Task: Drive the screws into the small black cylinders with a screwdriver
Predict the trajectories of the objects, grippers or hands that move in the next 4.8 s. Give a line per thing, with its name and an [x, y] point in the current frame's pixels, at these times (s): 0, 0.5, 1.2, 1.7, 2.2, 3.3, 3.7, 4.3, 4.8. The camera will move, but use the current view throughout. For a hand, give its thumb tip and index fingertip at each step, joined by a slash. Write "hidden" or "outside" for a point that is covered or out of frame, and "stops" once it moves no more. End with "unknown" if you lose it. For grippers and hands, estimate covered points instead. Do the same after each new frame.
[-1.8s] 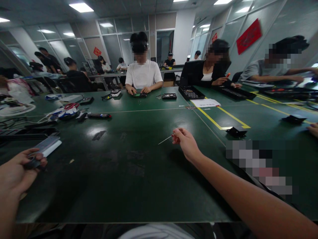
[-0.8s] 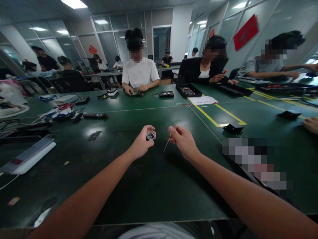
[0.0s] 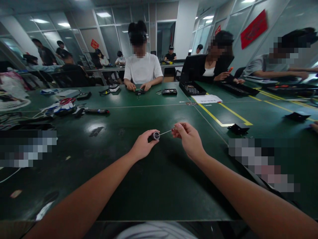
small screwdriver: [171, 131] [167, 132] [168, 135] [168, 136] [168, 138] [168, 134] [174, 132] [171, 131] [170, 131]
right hand: [176, 124]/[174, 126] [170, 131]/[168, 130] [171, 130]/[165, 132] [170, 133]/[166, 130] [170, 133]/[167, 130] [172, 130]/[172, 128] [180, 122]/[179, 128] [176, 124]/[175, 127] [177, 124]/[173, 128]

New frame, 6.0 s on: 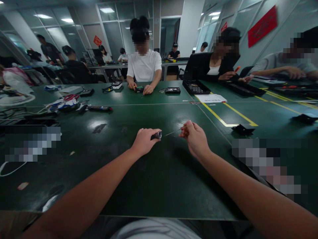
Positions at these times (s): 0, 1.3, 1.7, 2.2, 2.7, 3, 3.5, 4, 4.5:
small screwdriver: [179, 131] [174, 132] [173, 133] [175, 130] [174, 131] [174, 130] [172, 133] [174, 133] [177, 130]
right hand: [186, 120]/[183, 126] [180, 124]/[175, 129] [178, 128]/[174, 129] [181, 122]/[179, 128] [179, 123]/[177, 127] [179, 123]/[176, 128] [180, 128]/[172, 127] [181, 127]/[176, 129] [183, 122]/[180, 127]

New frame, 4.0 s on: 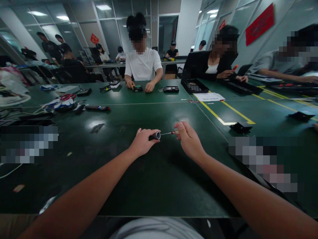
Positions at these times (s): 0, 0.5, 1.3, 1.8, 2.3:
small screwdriver: [172, 133] [175, 130] [179, 124] [178, 124] [177, 126]
small round metal insert: hidden hidden [164, 138] [164, 138] [158, 133]
left hand: [158, 140]/[160, 132] [158, 139]/[161, 131] [156, 136]/[158, 129] [164, 141]/[166, 136] [160, 136]/[160, 136]
right hand: [179, 126]/[174, 128] [181, 121]/[178, 127] [188, 118]/[185, 121] [187, 118]/[184, 122] [185, 119]/[182, 123]

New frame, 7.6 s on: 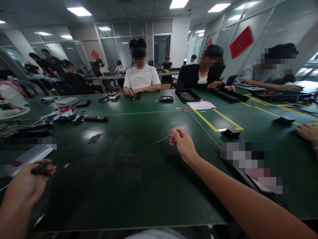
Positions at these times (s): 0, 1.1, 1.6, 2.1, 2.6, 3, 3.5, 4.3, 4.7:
small black cylinder with silver rim: [41, 169] [154, 140] stops
left hand: [50, 162]/[53, 159] [157, 142]/[158, 140] [158, 142]/[158, 138] stops
right hand: [171, 130]/[170, 134] [171, 130]/[171, 133] [170, 133]/[170, 132] [171, 132]/[170, 133] [171, 135]/[166, 135] [169, 137]/[165, 132] [167, 138]/[164, 132] [170, 137]/[167, 134] [171, 134]/[169, 136]

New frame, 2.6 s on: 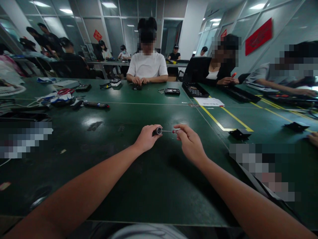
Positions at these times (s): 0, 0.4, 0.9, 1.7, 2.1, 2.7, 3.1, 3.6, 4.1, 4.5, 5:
small screwdriver: [173, 131] [173, 132] [172, 133] [173, 135] [174, 134] [175, 128] [179, 130] [177, 130] [180, 129] [181, 129] [182, 127]
small black cylinder with silver rim: [157, 131] [157, 131] [157, 131] [157, 132] [158, 132] [159, 132] [159, 135] [160, 135] [160, 135] [159, 134] [163, 136]
left hand: [161, 135]/[163, 129] [161, 135]/[163, 129] [160, 135]/[162, 129] [160, 135]/[162, 130] [161, 135]/[162, 129] [162, 136]/[163, 130] [162, 138]/[164, 133] [162, 138]/[164, 133] [163, 138]/[164, 132] [164, 138]/[163, 132] [167, 141]/[169, 135]
right hand: [179, 128]/[173, 128] [177, 130]/[172, 125] [174, 132]/[171, 125] [177, 130]/[173, 128] [178, 127]/[175, 130] [182, 123]/[180, 127] [187, 121]/[184, 127] [184, 123]/[182, 126] [186, 122]/[184, 126] [187, 122]/[185, 126] [189, 121]/[186, 125]

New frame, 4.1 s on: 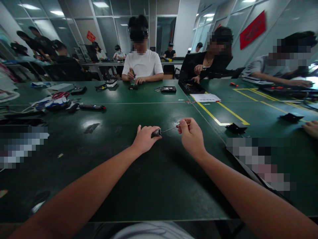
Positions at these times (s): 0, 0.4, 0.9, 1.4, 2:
left hand: [160, 137]/[161, 130] [161, 136]/[160, 131] [164, 139]/[166, 133] [167, 147]/[165, 143] [141, 129]/[137, 133]

